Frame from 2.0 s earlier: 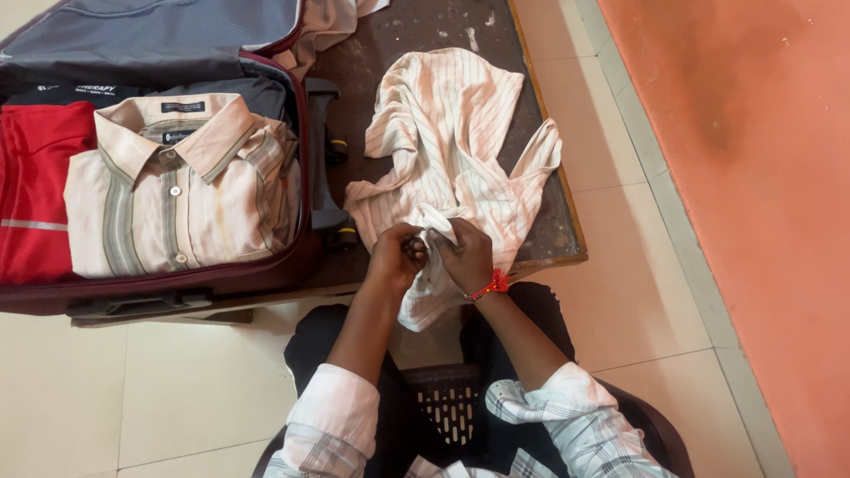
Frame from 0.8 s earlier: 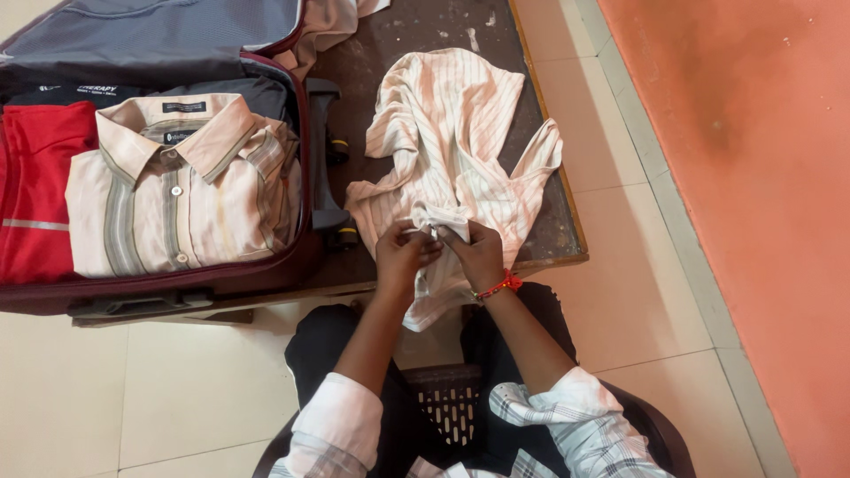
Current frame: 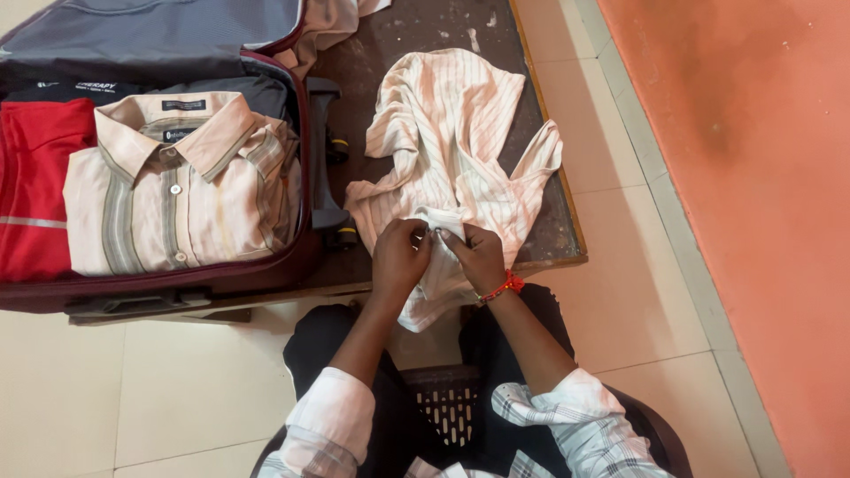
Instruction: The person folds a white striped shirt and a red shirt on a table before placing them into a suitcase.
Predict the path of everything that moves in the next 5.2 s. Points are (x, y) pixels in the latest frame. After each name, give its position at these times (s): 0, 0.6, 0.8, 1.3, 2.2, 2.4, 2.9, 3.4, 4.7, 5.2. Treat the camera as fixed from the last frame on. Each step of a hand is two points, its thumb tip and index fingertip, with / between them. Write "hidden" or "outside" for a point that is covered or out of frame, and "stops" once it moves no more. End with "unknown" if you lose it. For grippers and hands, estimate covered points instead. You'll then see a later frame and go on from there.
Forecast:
white striped shirt: (449, 166) (447, 176) (438, 184) (426, 183) (446, 178) (448, 157) (450, 161) (452, 175) (441, 193) (454, 214)
left hand: (430, 236)/(424, 229) (400, 249)/(386, 227) (396, 261)/(379, 243) (407, 266)/(365, 243) (386, 246)/(358, 226) (379, 231)/(360, 211) (408, 252)/(398, 229) (405, 278)/(394, 275) (336, 53)/(306, 50) (387, 133)/(377, 138)
right hand: (444, 236)/(441, 231) (465, 184)/(467, 190) (440, 165)/(447, 170) (417, 41)/(413, 7) (523, 223)/(522, 209) (563, 193)/(552, 171) (509, 257)/(521, 224) (550, 240)/(557, 240) (498, 135)/(507, 115) (514, 116)/(522, 107)

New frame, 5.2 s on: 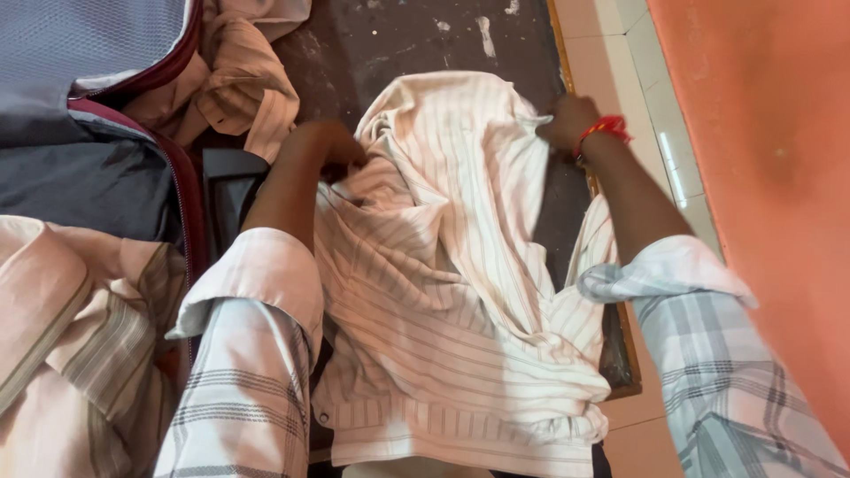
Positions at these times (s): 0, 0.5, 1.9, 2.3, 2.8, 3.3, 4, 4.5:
white striped shirt: (452, 266) (432, 196) (449, 246) (448, 257) (454, 252) (450, 260) (443, 236) (441, 236)
left hand: (359, 154)/(344, 159) (345, 43)/outside (367, 447)/(366, 423) (368, 474)/(365, 435) (375, 456)/(372, 425) (435, 459)/(443, 427) (431, 434)/(439, 415) (440, 438)/(440, 418)
right hand: (536, 131)/(547, 115) (540, 79)/(566, 21) (531, 385)/(528, 368) (519, 430)/(520, 378) (541, 375)/(535, 364) (638, 230)/(613, 244) (574, 130)/(592, 88) (575, 151)/(570, 144)

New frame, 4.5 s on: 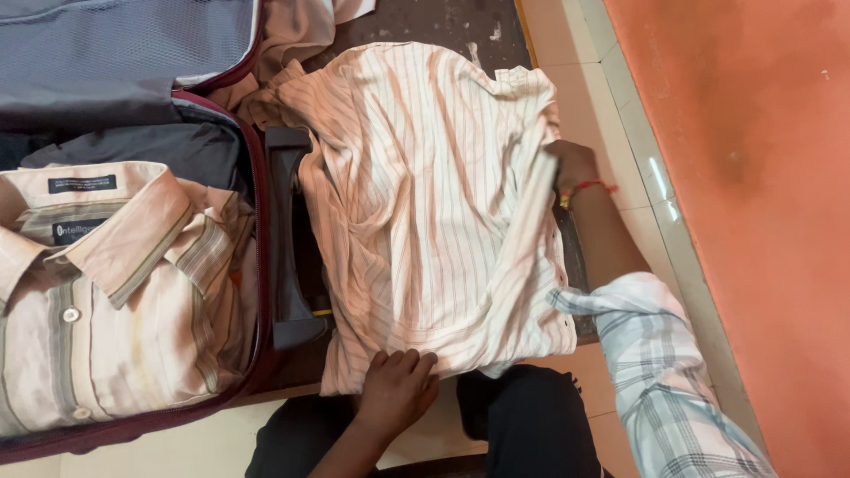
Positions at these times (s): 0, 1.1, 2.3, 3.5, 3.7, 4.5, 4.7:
white striped shirt: (436, 212) (433, 211) (443, 218) (430, 180) stops
red zip shirt: outside outside outside outside outside outside (339, 231)
left hand: (430, 377)/(430, 359) (435, 385)/(437, 371) (245, 343)/(233, 325) outside outside outside (197, 225)/(252, 158)
right hand: (550, 149)/(547, 145) (529, 156)/(551, 139) (501, 306)/(502, 295) (507, 313)/(508, 303) (506, 313)/(507, 304) (501, 313)/(502, 302) (485, 310)/(483, 296)

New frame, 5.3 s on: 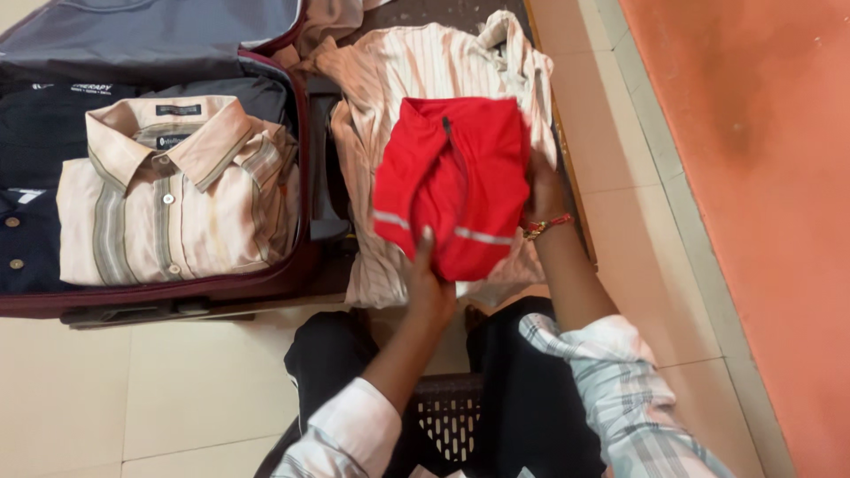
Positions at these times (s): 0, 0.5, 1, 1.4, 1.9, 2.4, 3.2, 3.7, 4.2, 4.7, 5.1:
red zip shirt: (452, 183) (449, 235) (447, 236) (445, 235) (453, 271) (455, 288) (457, 319) (455, 295) (448, 307) (444, 301) (433, 259)
left hand: (427, 233)/(421, 214) (418, 291)/(418, 306) (405, 217)/(386, 199) (399, 213)/(393, 206) (429, 364)/(426, 346) (418, 364)/(412, 348) (411, 383)/(404, 370) (435, 391)/(430, 365) (432, 433)/(417, 419) (426, 447)/(424, 434) (436, 453)/(436, 437)
right hand: (535, 153)/(502, 145) (492, 211)/(498, 203) (470, 199)/(484, 180) (484, 191)/(482, 181) (555, 316)/(553, 306) (553, 336)/(556, 325) (513, 306)/(509, 297) (498, 326)/(495, 283) (484, 282)/(491, 256) (466, 228)/(459, 218) (450, 84)/(454, 40)

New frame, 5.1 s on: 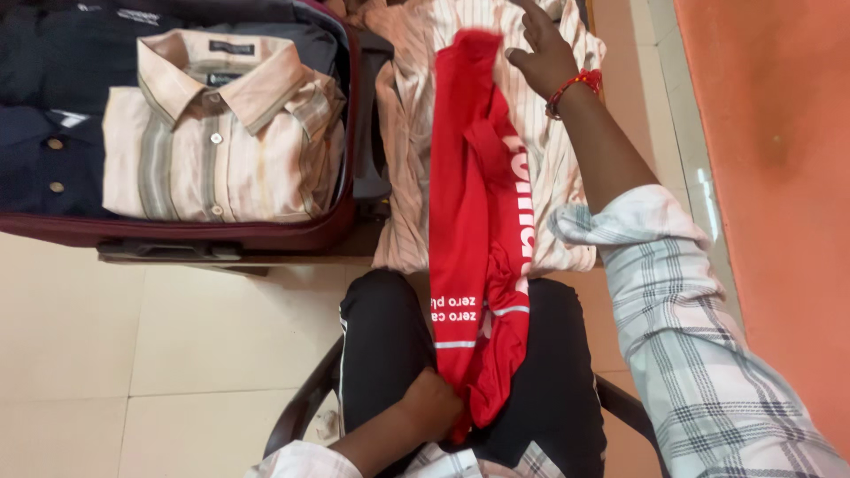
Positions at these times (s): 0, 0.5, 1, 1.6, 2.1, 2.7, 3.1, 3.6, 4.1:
left hand: (448, 425)/(448, 410) (448, 429)/(450, 412) (458, 410)/(456, 403) (458, 419)/(458, 412) (461, 414)/(463, 406) (452, 423)/(452, 414) stops
right hand: (506, 60)/(517, 14) (497, 174)/(493, 156) (483, 164)/(488, 134) (512, 123)/(529, 114) (500, 145)/(505, 145) (604, 166)/(602, 169) (563, 147)/(576, 130) (469, 199)/(481, 184) (475, 184)/(476, 184)

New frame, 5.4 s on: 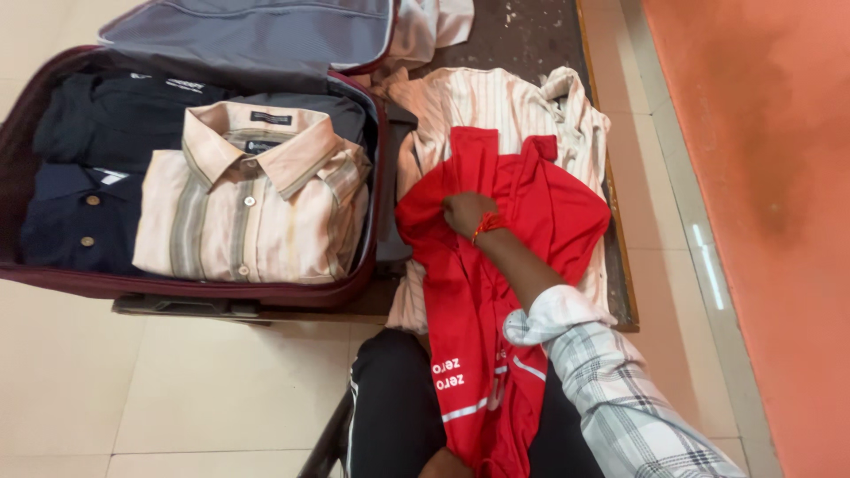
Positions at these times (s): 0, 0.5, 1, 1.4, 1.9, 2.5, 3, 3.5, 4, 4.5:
red zip shirt: (489, 285) (481, 279) (485, 287) (480, 275) (470, 250) (479, 235) (491, 226) (498, 223) (469, 224) (467, 227)
right hand: (445, 211)/(445, 200) (450, 149)/(446, 124) (471, 204)/(487, 189) (478, 168)/(473, 159) (485, 162)/(480, 144) (486, 341)/(475, 278) (580, 240)/(572, 213) (609, 218)/(600, 219) (483, 248)/(466, 250) (485, 274)/(470, 272)

